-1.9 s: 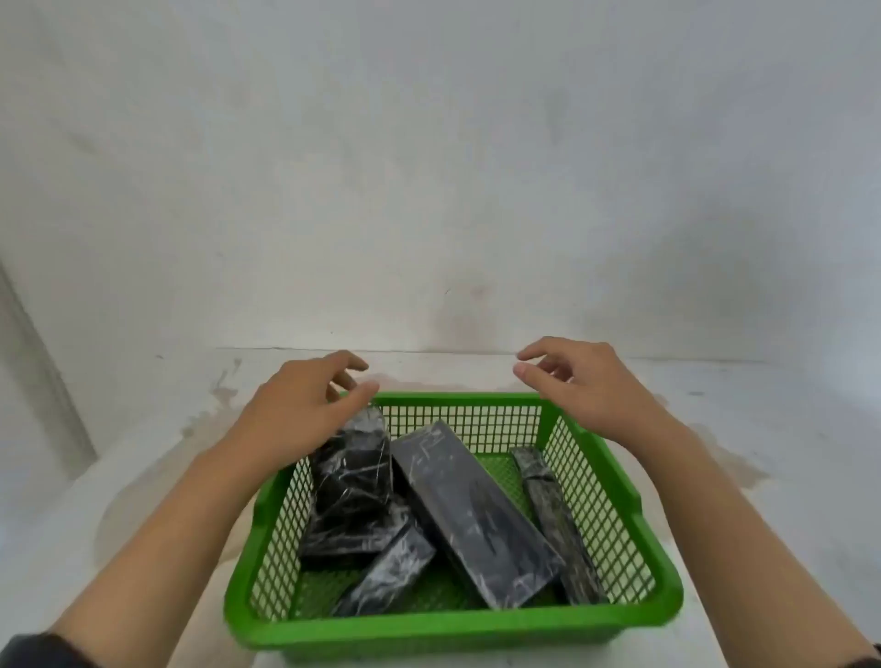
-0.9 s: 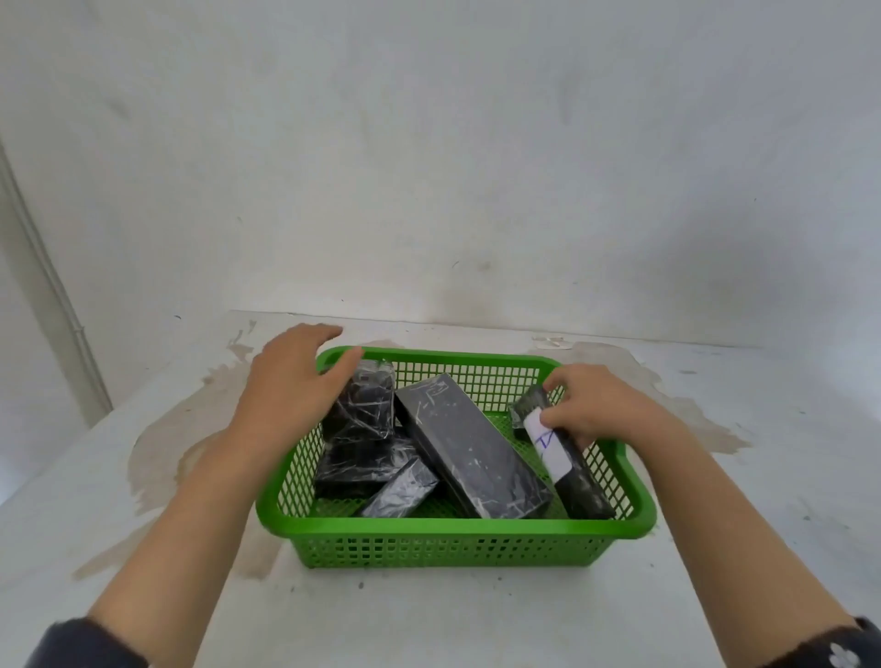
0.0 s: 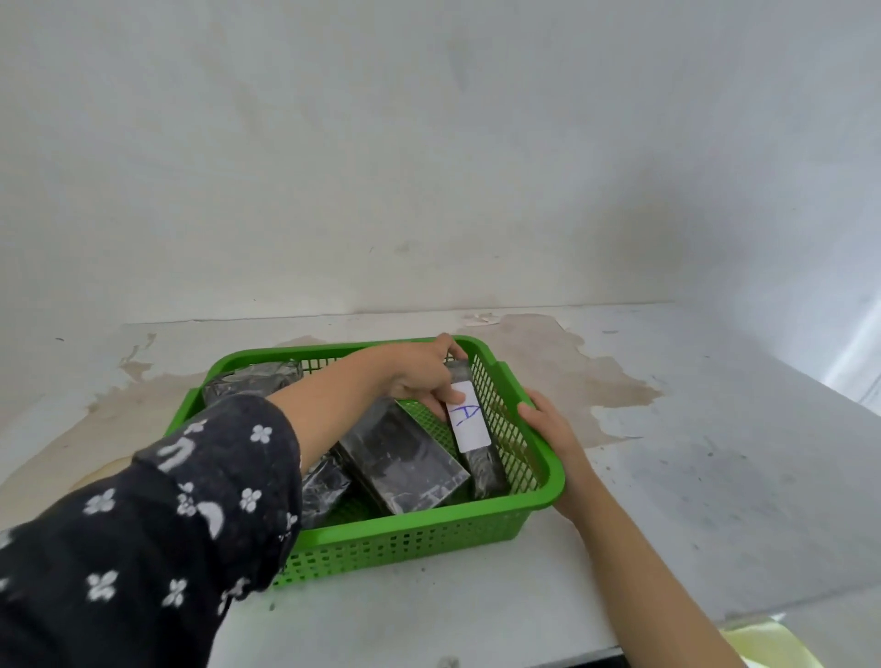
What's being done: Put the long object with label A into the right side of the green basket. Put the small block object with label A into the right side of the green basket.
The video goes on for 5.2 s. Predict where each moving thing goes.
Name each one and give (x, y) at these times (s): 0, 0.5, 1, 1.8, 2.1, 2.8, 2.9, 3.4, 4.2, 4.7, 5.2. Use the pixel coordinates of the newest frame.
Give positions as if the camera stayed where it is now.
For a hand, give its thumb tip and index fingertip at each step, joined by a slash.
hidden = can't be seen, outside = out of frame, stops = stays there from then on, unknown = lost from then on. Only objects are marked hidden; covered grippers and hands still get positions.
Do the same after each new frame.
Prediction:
long narrow black packet with blue A label: (472, 428) (467, 459) (478, 460) stops
small black block with A label: hidden hidden hidden hidden (452, 402) (452, 321) (454, 317) (474, 328) (462, 382) (453, 399) (456, 405)
left hand: (454, 401)/(466, 365) (459, 444)/(464, 415) (462, 459)/(450, 419) (478, 432)/(450, 415) (472, 394)/(460, 396) (455, 307)/(465, 308) (464, 308)/(457, 304) (480, 316)/(471, 296) (459, 407)/(486, 379) (425, 390)/(472, 384) (465, 439)/(467, 398)
right hand: (510, 407)/(496, 397) (512, 405)/(498, 395) (512, 406)/(498, 395) (512, 405)/(498, 397) (511, 408)/(495, 398) (512, 406)/(497, 401) (515, 406)/(502, 396) (485, 354)/(487, 323) (501, 395)/(503, 365) (500, 404)/(503, 368) (501, 407)/(504, 366)

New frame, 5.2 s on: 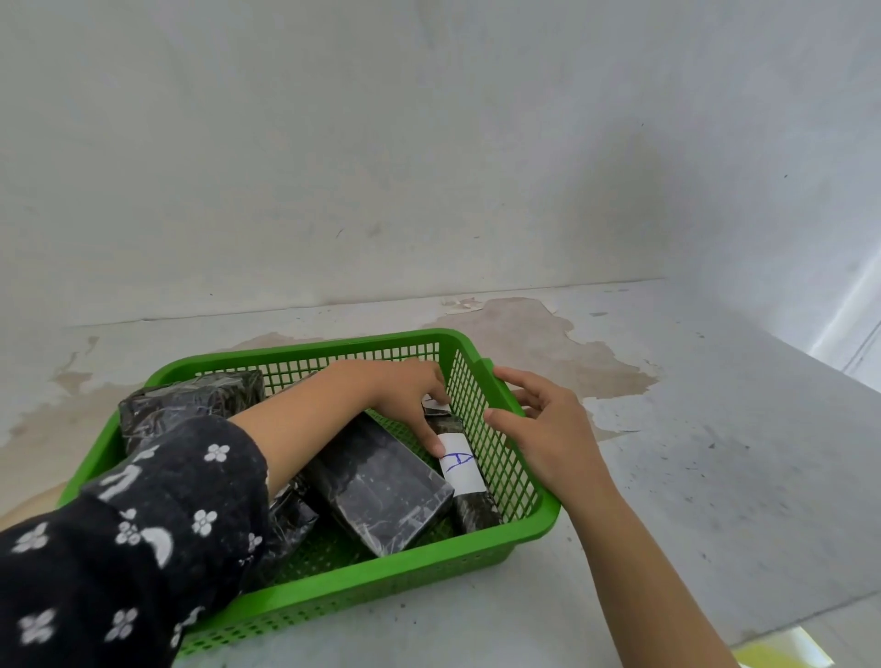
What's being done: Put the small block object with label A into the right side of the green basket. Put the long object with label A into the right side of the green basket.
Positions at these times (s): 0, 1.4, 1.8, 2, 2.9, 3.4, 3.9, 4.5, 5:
short slim black packet with A label: (288, 526) (288, 526) (269, 542) (266, 546) (314, 411) (394, 401) (403, 396) (409, 424) (417, 419)
left hand: (447, 445)/(448, 396) (132, 473)/(148, 424) (98, 490)/(99, 450) (98, 489)/(101, 448) (93, 490)/(98, 450) (148, 459)/(135, 436) (402, 338)/(391, 344) (409, 415)/(396, 398) (423, 431)/(402, 403)
right hand: (485, 411)/(488, 364) (304, 497)/(277, 453) (285, 553)/(245, 510) (284, 556)/(240, 518) (280, 416)/(293, 354) (368, 410)/(393, 413) (372, 391)/(414, 392) (429, 373)/(421, 379) (487, 360)/(475, 364)

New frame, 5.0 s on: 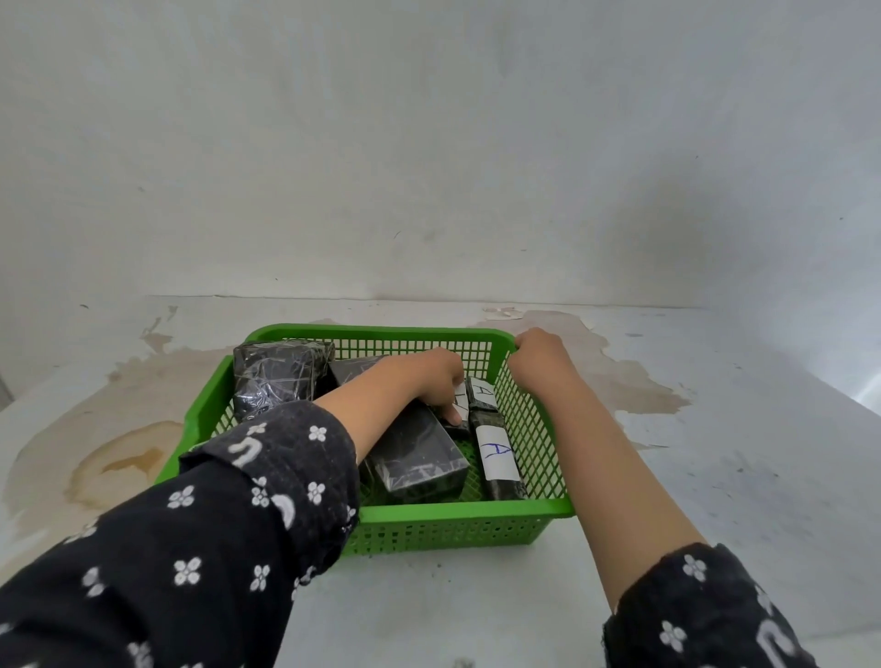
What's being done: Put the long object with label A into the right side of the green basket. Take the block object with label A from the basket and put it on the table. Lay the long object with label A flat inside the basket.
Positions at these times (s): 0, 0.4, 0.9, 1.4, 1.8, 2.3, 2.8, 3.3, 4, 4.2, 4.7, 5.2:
chunky black wrapped block with A label: (281, 377) (281, 377) (281, 377) (281, 377) (267, 348) (369, 275) (572, 346) (579, 378) (584, 384) stops
long dark box with blue A label: (410, 443) (410, 443) (410, 443) (410, 443) (410, 443) (410, 443) (392, 439) (402, 436) (395, 327) (382, 310) (385, 339) (352, 336)
left hand: (463, 420)/(445, 393) (465, 416)/(444, 394) (465, 418)/(445, 391) (399, 339)/(392, 323) (291, 324)/(291, 293) (304, 212)/(340, 239) (393, 403)/(399, 366) (389, 413)/(395, 380) (397, 364)/(414, 295) (383, 297)/(410, 309) (392, 331)/(390, 322) (361, 300)/(380, 299)
right hand: (528, 361)/(516, 364) (524, 360)/(516, 363) (523, 362)/(518, 365) (506, 353)/(508, 364) (477, 329)/(478, 324) (386, 351)/(446, 208) (563, 357)/(595, 333) (553, 367)/(561, 353) (543, 352)/(530, 340) (456, 334)/(470, 287) (390, 359)/(433, 298) (407, 375)/(413, 266)

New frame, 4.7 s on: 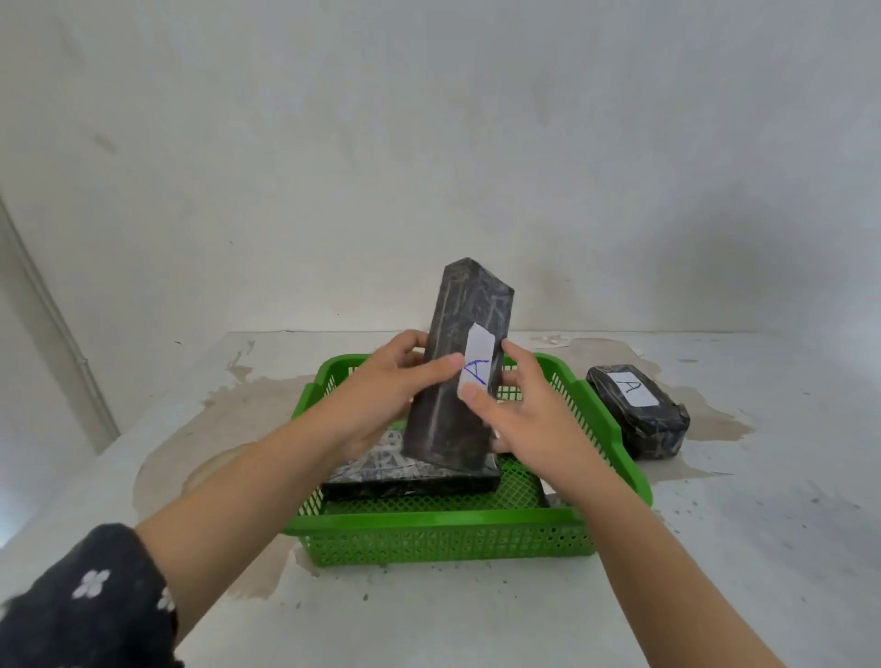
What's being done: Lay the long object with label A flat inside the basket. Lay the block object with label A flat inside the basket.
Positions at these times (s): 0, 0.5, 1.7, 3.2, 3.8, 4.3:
long dark box with blue A label: (461, 365) (434, 363) (458, 420) (419, 443) stops
flat black wrapped box with black A label: (409, 470) (409, 470) (393, 400) (460, 408) (467, 469) (411, 489)
left hand: (459, 359)/(455, 351) (429, 332)/(444, 331) (388, 404)/(412, 366) (402, 401)/(404, 375) (423, 470)/(420, 430) (418, 471)/(413, 418)
right hand: (459, 383)/(491, 329) (470, 399)/(474, 301) (488, 406)/(494, 365) (516, 368)/(525, 361) (499, 418)/(519, 421) (457, 502)/(492, 472)

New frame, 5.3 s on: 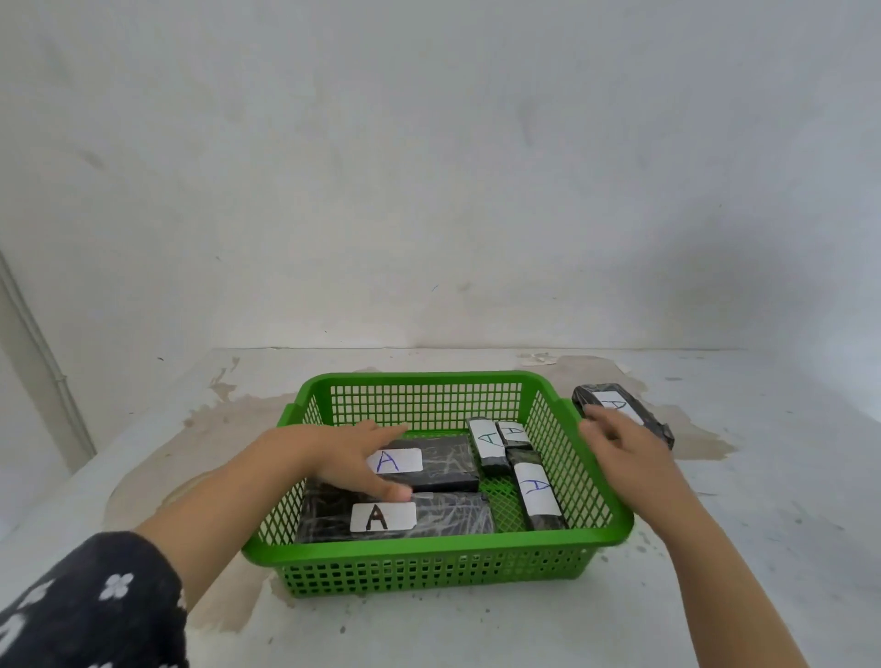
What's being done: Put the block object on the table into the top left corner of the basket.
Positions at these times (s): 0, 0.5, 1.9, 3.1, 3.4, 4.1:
chunky black wrapped block with A label: (622, 417) (620, 409) (406, 393) (375, 428) (380, 413) (369, 414)
left hand: (412, 496)/(407, 424) (508, 409)/(500, 393) (410, 408)/(411, 360) (404, 425)/(428, 413) (390, 475)/(396, 400) (330, 410)/(314, 380)
right hand: (582, 423)/(579, 402) (616, 419)/(655, 400) (443, 495)/(442, 436) (445, 497)/(442, 437) (445, 498)/(443, 433) (460, 448)/(466, 392)

